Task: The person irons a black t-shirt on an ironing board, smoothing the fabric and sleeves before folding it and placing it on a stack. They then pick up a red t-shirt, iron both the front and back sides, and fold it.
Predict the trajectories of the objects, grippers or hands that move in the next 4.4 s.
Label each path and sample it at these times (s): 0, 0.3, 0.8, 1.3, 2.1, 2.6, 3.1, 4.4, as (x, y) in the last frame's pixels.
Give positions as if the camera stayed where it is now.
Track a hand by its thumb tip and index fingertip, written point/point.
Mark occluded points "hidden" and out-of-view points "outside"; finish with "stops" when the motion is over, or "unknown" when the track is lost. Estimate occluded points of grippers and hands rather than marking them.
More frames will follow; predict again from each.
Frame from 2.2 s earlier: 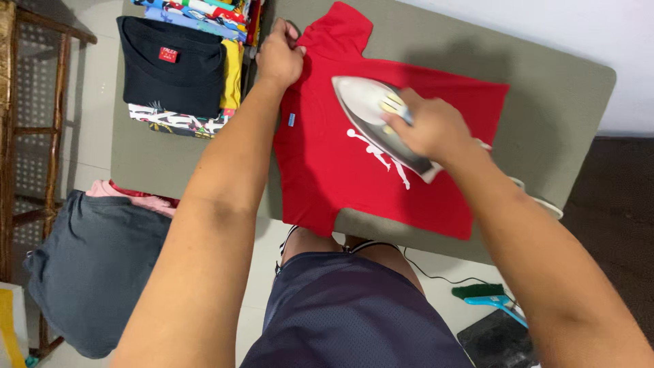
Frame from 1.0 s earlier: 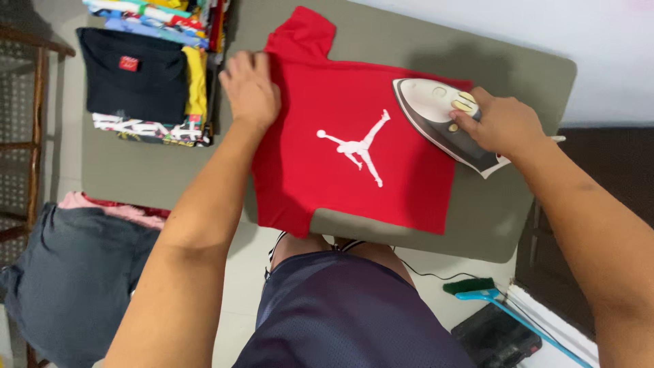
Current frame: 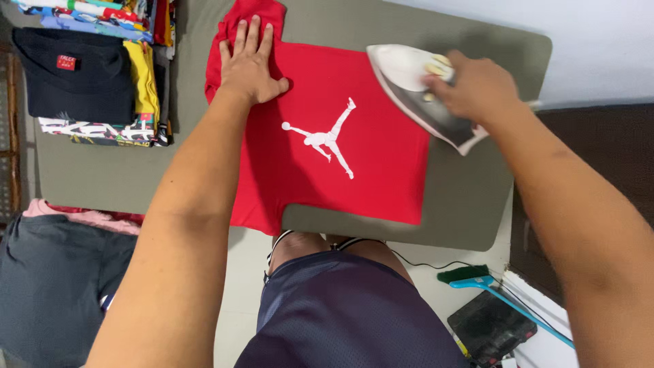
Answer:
red t-shirt with white logo: (322, 128) (322, 128) (322, 128) (322, 128) (322, 128) (322, 128) (322, 128) (317, 143)
white and grey clothes iron: (426, 94) (482, 119) (418, 211) (425, 147) (427, 148) (453, 108) (546, 99) (532, 152)
left hand: (286, 86)/(268, 24) (290, 107)/(292, 61) (277, 180)/(259, 146) (277, 184)/(257, 150) (273, 183)/(253, 148) (276, 187)/(257, 153) (273, 187)/(254, 151) (218, 149)/(212, 152)
right hand: (429, 78)/(453, 70) (489, 103)/(510, 102) (428, 214)/(446, 211) (435, 131)/(457, 134) (436, 142)/(459, 139) (459, 81)/(487, 80) (544, 127)/(583, 115) (410, 187)/(416, 185)

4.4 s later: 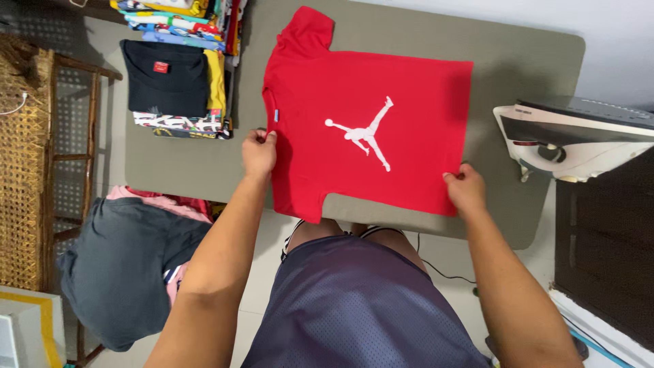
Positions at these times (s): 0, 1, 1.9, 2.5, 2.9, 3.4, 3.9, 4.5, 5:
red t-shirt with white logo: (363, 125) (368, 145) (368, 146) (355, 141) (355, 138) stops
white and grey clothes iron: (572, 138) (576, 132) (583, 114) (344, 61) (298, 60) (278, 57) (267, 64) (256, 66) (292, 49)
left hand: (272, 131)/(266, 134) (301, 57)/(289, 47) (336, 61)/(333, 43) (277, 80)/(267, 80) (285, 100)/(263, 87) (284, 113)/(266, 104) (281, 114)/(266, 114) (278, 115)/(265, 117) (277, 117)/(264, 115)
right hand: (447, 175)/(452, 174) (543, 158)/(565, 151) (567, 143)/(597, 126) (353, 56)/(374, 34) (306, 64)/(320, 41) (287, 61)/(296, 39) (280, 72)/(285, 49) (275, 78)/(279, 52) (302, 45)/(321, 23)

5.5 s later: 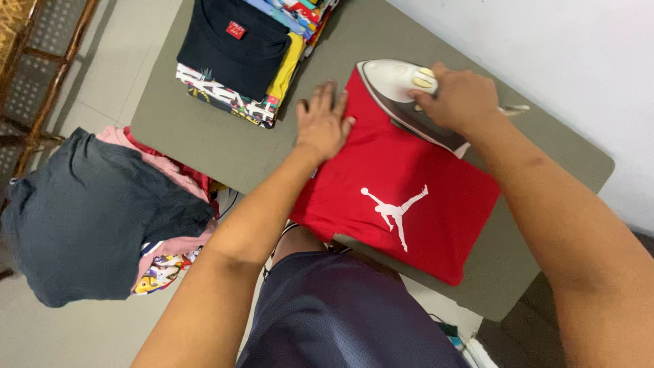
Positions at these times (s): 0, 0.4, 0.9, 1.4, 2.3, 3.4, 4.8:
red t-shirt with white logo: (396, 186) (396, 186) (402, 198) (393, 196) (424, 215) (440, 157) (438, 161)
white and grey clothes iron: (412, 100) (503, 129) (589, 191) (553, 228) (565, 222) stops
left hand: (352, 119)/(343, 90) (343, 117)/(336, 87) (332, 130)/(324, 119) (330, 119)/(320, 105) (387, 135)/(390, 119) (331, 187)/(329, 169) (343, 192)/(332, 179)
right hand: (412, 94)/(437, 80) (531, 133)/(541, 128) (609, 223)/(621, 223) (561, 264)/(576, 258) (501, 227)/(506, 223) (455, 256)/(458, 250) (461, 242)/(467, 246)

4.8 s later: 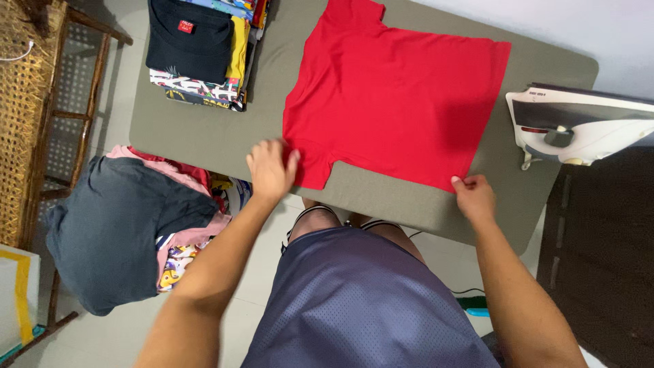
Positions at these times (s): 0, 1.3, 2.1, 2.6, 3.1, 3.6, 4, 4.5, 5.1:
red t-shirt with white logo: (393, 102) (384, 100) (382, 87) (387, 81) (391, 100) (390, 99) (391, 104) stops
left hand: (298, 156)/(285, 147) (313, 27)/(300, 30) outside (349, 48)/(346, 31) (335, 126)/(331, 90) (293, 166)/(275, 157) (332, 188)/(329, 178) (324, 185)/(311, 163) (295, 175)/(285, 175)
right hand: (455, 179)/(466, 183) (446, 86)/(471, 51) (434, 74)/(469, 34) (433, 80)/(468, 38) (447, 195)/(445, 188) (435, 198)/(439, 186) (425, 188)/(429, 182) (435, 193)/(433, 183) (441, 197)/(440, 188)

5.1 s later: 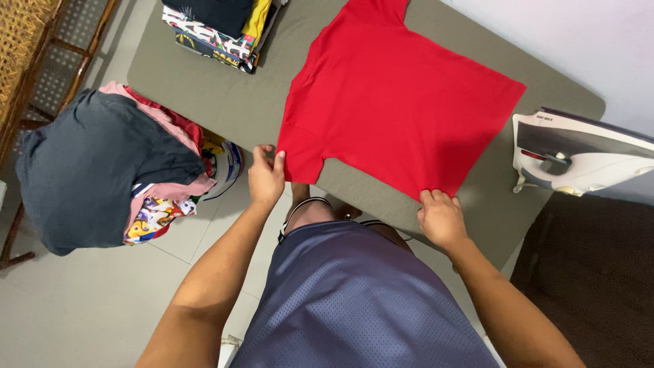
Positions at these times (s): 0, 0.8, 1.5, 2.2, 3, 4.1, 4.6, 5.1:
red t-shirt with white logo: (396, 102) (398, 108) (389, 100) (403, 93) (408, 95) (410, 100) stops
white and grey clothes iron: (577, 153) (577, 153) (539, 132) (336, 158) (311, 158) (373, 187) (426, 170) (390, 146)
left hand: (281, 152)/(270, 150) (295, 94)/(284, 92) (304, 161)/(299, 147) (292, 162)/(293, 166) (285, 169)/(286, 169) (285, 165)/(281, 164) (300, 111)/(294, 113) (301, 115)/(295, 113)
right hand: (424, 210)/(425, 201) (511, 199)/(539, 198) (551, 157)/(566, 148) (334, 162)/(355, 152) (304, 167)/(319, 155) (380, 190)/(398, 170) (431, 174)/(449, 157) (391, 145)/(406, 126)

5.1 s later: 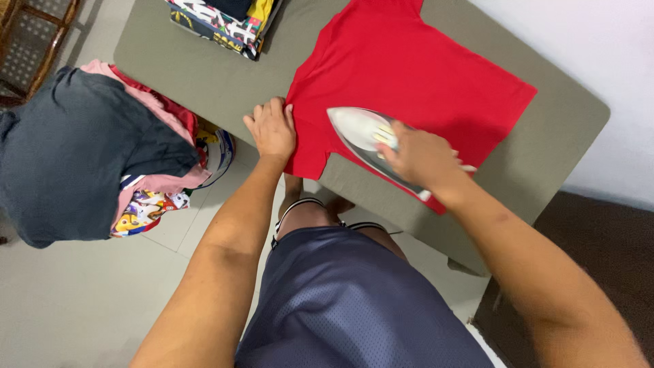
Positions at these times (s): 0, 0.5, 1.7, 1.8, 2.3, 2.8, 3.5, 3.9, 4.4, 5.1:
white and grey clothes iron: (378, 146) (443, 189) (386, 131) (414, 146) (468, 198) (448, 155) (437, 121) (465, 154) (417, 56) (503, 139)
left hand: (289, 107)/(283, 105) (297, 115)/(288, 96) (292, 132)/(296, 107) (291, 131)/(296, 106) (293, 124)/(297, 103) (338, 71)/(350, 35) (340, 17)/(332, 12) (355, 15)/outside outside (366, 15)/(382, 1)
right hand: (380, 146)/(397, 127) (452, 191)/(467, 187) (390, 129)/(409, 120) (417, 145)/(437, 137) (475, 198)/(491, 202) (455, 156)/(470, 155) (442, 124)/(459, 120) (474, 155)/(492, 161) (410, 56)/(426, 49) (510, 138)/(529, 141)

